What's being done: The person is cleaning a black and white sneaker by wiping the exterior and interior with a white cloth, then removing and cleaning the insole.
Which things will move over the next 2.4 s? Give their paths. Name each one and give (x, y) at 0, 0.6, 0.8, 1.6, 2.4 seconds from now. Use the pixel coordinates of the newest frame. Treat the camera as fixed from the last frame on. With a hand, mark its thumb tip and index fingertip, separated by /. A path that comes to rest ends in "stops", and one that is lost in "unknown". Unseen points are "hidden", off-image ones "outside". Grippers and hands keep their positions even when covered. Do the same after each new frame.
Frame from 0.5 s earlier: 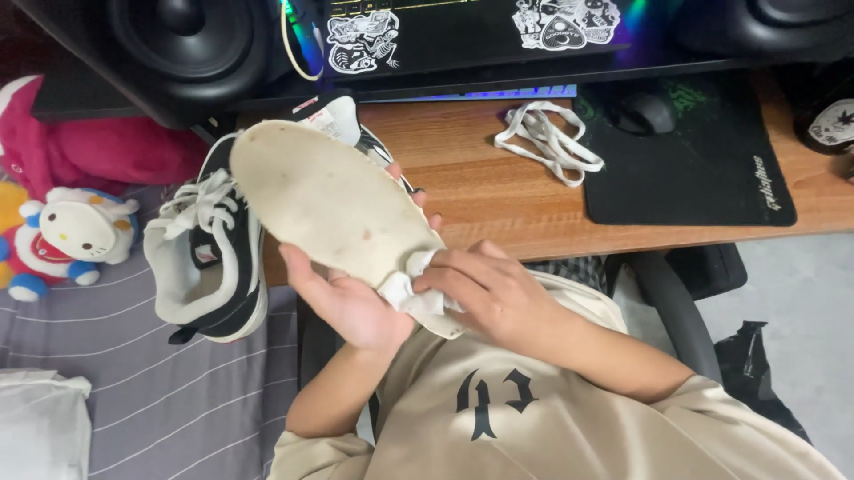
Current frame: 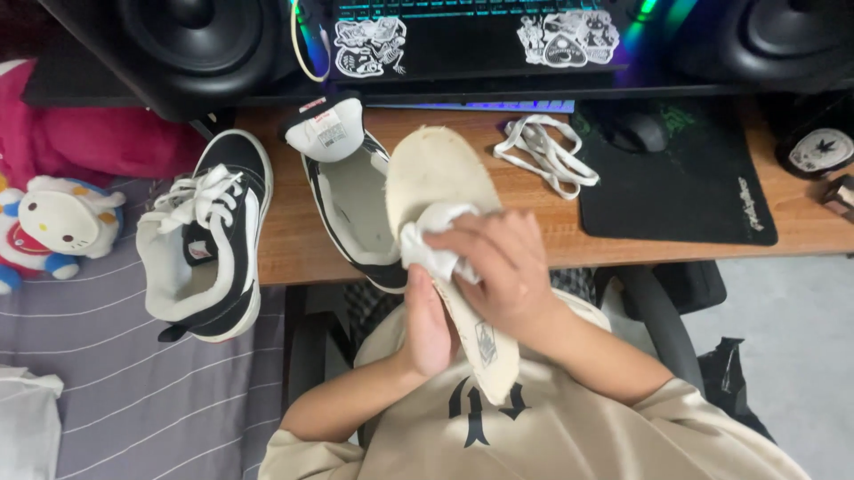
beige shoe insole: (451, 253) (415, 240) (412, 242) (294, 229) (376, 209)
white cloth: (435, 243) (428, 236) (435, 238) (351, 276) (393, 226)
left hand: (404, 245)/(462, 215) (426, 233)/(442, 206) (425, 226)/(436, 193) (298, 228)/(343, 215) (363, 184)/(397, 171)
right hand: (444, 252)/(431, 241) (439, 245)/(420, 236) (435, 245)/(432, 225) (453, 87)/(466, 41) (393, 265)/(374, 236)

